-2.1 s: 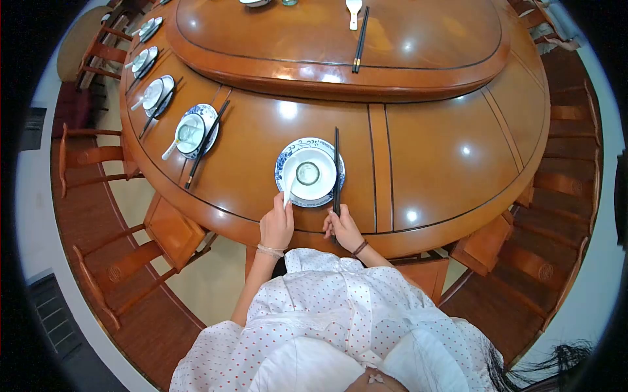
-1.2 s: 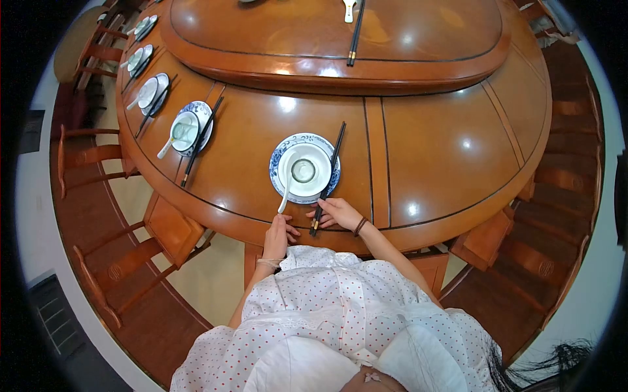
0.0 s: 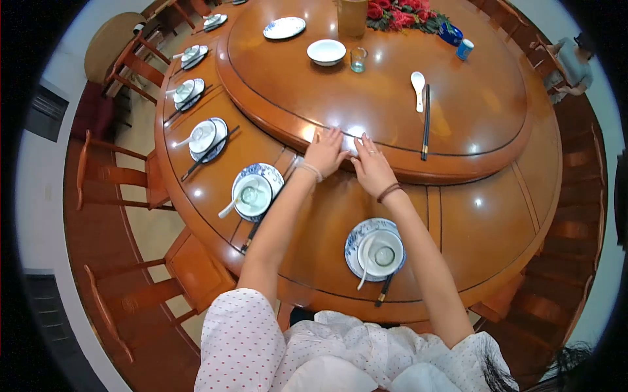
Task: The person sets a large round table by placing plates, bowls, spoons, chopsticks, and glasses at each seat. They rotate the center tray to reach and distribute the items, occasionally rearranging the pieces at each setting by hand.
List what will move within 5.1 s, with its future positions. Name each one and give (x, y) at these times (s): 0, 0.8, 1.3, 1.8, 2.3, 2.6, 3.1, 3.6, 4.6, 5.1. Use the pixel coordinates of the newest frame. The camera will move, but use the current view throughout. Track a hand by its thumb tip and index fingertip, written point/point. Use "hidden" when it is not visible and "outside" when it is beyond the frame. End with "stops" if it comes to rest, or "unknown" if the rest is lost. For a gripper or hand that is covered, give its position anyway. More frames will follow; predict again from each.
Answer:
round wooden turntable: (375, 73) (355, 65) (373, 78) (373, 78) (373, 78) (373, 78) (373, 78) (373, 78) (398, 79) (396, 94)
blue-patterned plate: (285, 27) (285, 27) (285, 27) (310, 50) (387, 133) (500, 225) (493, 260) (487, 257) (474, 249) (474, 249)
white bowl: (326, 52) (326, 52) (326, 52) (378, 79) (452, 163) (532, 224) (519, 256) (490, 256) (480, 253) (480, 253)
left hand: (345, 152)/(339, 133) (386, 170)/(384, 156) (298, 63)/(298, 73) (315, 74)/(306, 74) (354, 149)/(346, 142) (440, 223)/(429, 210) (464, 266)/(454, 259) (464, 269)/(454, 261) (470, 247)/(465, 239) (457, 234)/(454, 228)
right hand: (355, 159)/(357, 139) (421, 162)/(423, 151) (374, 75)/(369, 89) (389, 99)/(386, 101) (453, 182)/(448, 179) (523, 229)/(519, 223) (513, 255)/(509, 250) (489, 258)/(487, 254) (500, 184)/(499, 165) (482, 179)/(484, 162)

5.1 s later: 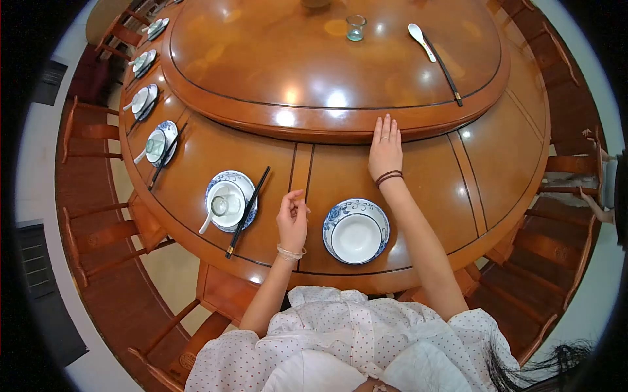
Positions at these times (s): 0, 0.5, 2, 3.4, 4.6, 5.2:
round wooden turntable: (336, 51) (328, 40) (336, 59) stops
small clear glass: (355, 28) (355, 28) (360, 238) stops
white ceramic spoon: (421, 40) (421, 40) (421, 40) (324, 42) (340, 250) (338, 260)
pair of black chopsticks: (443, 68) (443, 68) (443, 68) (337, 74) (381, 227) (376, 229)
left hand: (302, 201)/(302, 193) (295, 91)/(282, 77) (351, 251)/(352, 229) (327, 52)/(312, 50) (338, 266)/(331, 255) (337, 281)/(321, 256)
right hand: (376, 140)/(382, 118) (319, 141)/(321, 119) (357, 253)/(359, 233) (338, 101)/(347, 87) (380, 266)/(389, 245) (372, 264)/(384, 244)

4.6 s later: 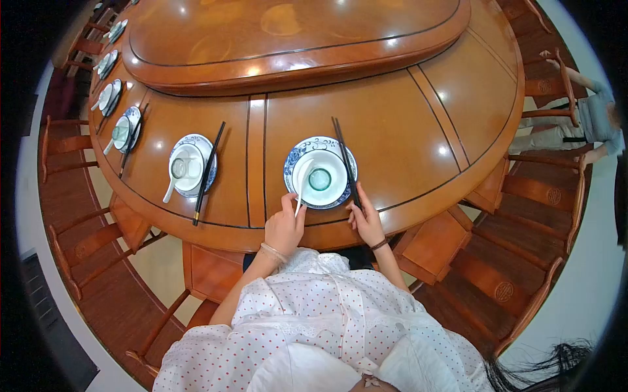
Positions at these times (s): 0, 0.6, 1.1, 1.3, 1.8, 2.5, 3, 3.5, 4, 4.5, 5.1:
left hand: (302, 208)/(293, 198) (304, 226)/(282, 200) (278, 253)/(259, 224) (244, 256)/(237, 244) (148, 247)/(149, 252) (136, 269)/(140, 274) (120, 257)/(123, 263) (105, 292)/(107, 293) (115, 317)/(116, 317) (93, 319)/(93, 317) (89, 305)/(90, 302)
right hand: (352, 208)/(357, 183) (343, 205)/(352, 183) (379, 211)/(395, 193) (405, 231)/(418, 219) (181, 230)/(186, 237) (153, 198)/(155, 187) (139, 220)/(141, 200) (72, 250)/(67, 234) (73, 285)/(68, 279) (68, 284)/(68, 283) (73, 286)/(73, 281)

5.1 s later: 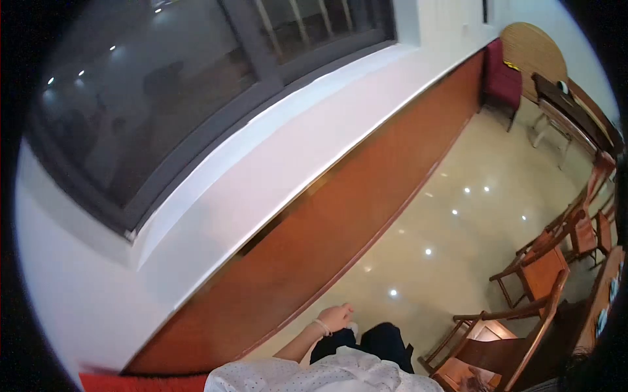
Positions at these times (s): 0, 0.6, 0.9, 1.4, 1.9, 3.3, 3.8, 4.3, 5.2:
left hand: (349, 316)/(351, 311) (492, 184)/(490, 186) (494, 147)/(492, 150) (551, 127)/(548, 127) (578, 104)/(577, 104) unknown
right hand: (461, 380)/(470, 373) (553, 198)/(555, 199) (550, 157)/(551, 157) (568, 144)/(569, 145) (588, 132)/(588, 132) unknown

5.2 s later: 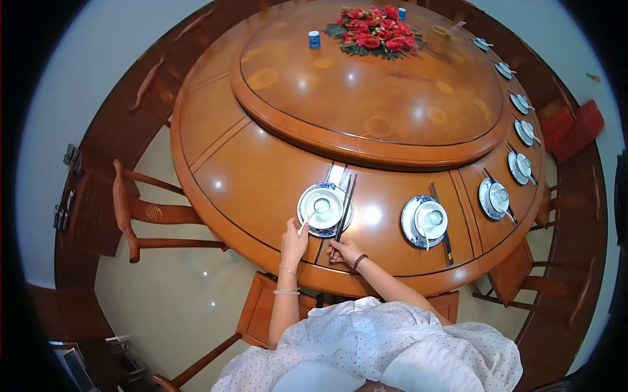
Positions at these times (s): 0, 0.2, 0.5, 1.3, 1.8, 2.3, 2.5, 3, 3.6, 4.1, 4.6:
round wooden turntable: (373, 78) (373, 78) (373, 78) (373, 78) (373, 78) (373, 78) (373, 78) (373, 78) (369, 89) (376, 74) (381, 66)
white ceramic spoon: (308, 220) (310, 216) (301, 198) (375, 101) (394, 96) (390, 94) (390, 94) (418, 98) stops
pair of black chopsticks: (344, 211) (361, 203) (386, 161) (413, 108) (416, 116) (416, 113) (416, 113) (444, 113) stops
small clear glass: (322, 206) (322, 206) (322, 206) (322, 206) (322, 206) (322, 206) (322, 206) (322, 206) (323, 206) (351, 165) (383, 101)
left hand: (304, 222)/(295, 221) (305, 224)/(304, 231) (299, 219)/(299, 224) (382, 115)/(371, 118) (396, 110)/(386, 115) (395, 109)/(384, 114) (396, 110)/(384, 115) (354, 131)/(345, 140) (334, 209)/(322, 192) (350, 159)/(346, 155) (378, 133)/(367, 120)
right hand: (332, 238)/(330, 244) (349, 233)/(348, 239) (389, 193)/(392, 201) (416, 131)/(418, 123) (415, 135)/(422, 135) (417, 133)/(424, 133) (417, 132)/(423, 131) (394, 158)/(401, 155) (369, 174)/(364, 153) (375, 169)/(379, 151) (377, 98)/(390, 86)

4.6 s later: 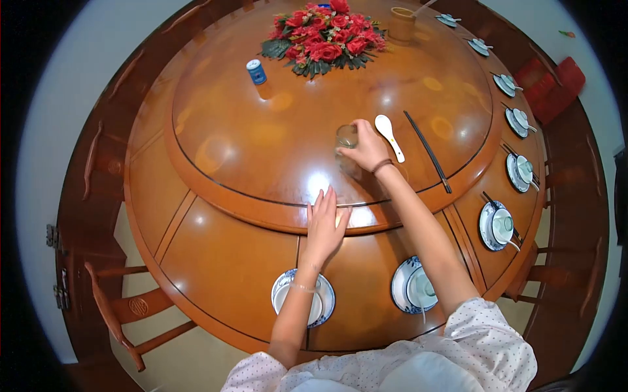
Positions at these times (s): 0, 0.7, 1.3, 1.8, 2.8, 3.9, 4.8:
round wooden turntable: (334, 106) (318, 125) (318, 125) (318, 125) (334, 110) (301, 117) (337, 134)
small clear glass: (346, 144) (356, 127) stops
white bowl: (300, 305) (295, 307) (271, 281) (282, 135) (301, 131) stops
blue-patterned plate: (303, 298) (303, 298) (306, 299) (308, 297) (328, 239) (248, 133) (255, 135)
left hand: (346, 209)/(329, 190) (282, 309)/(274, 308) (264, 283)/(268, 279) (275, 142)/(283, 149) (302, 204)/(287, 183) (400, 225)/(396, 204) (400, 256)/(402, 246)
right hand: (338, 149)/(353, 125) (313, 261)/(319, 241) (327, 293)/(336, 278) (325, 294)/(329, 288) (363, 250)/(361, 243) (261, 137)/(269, 140) (367, 229)/(364, 221)

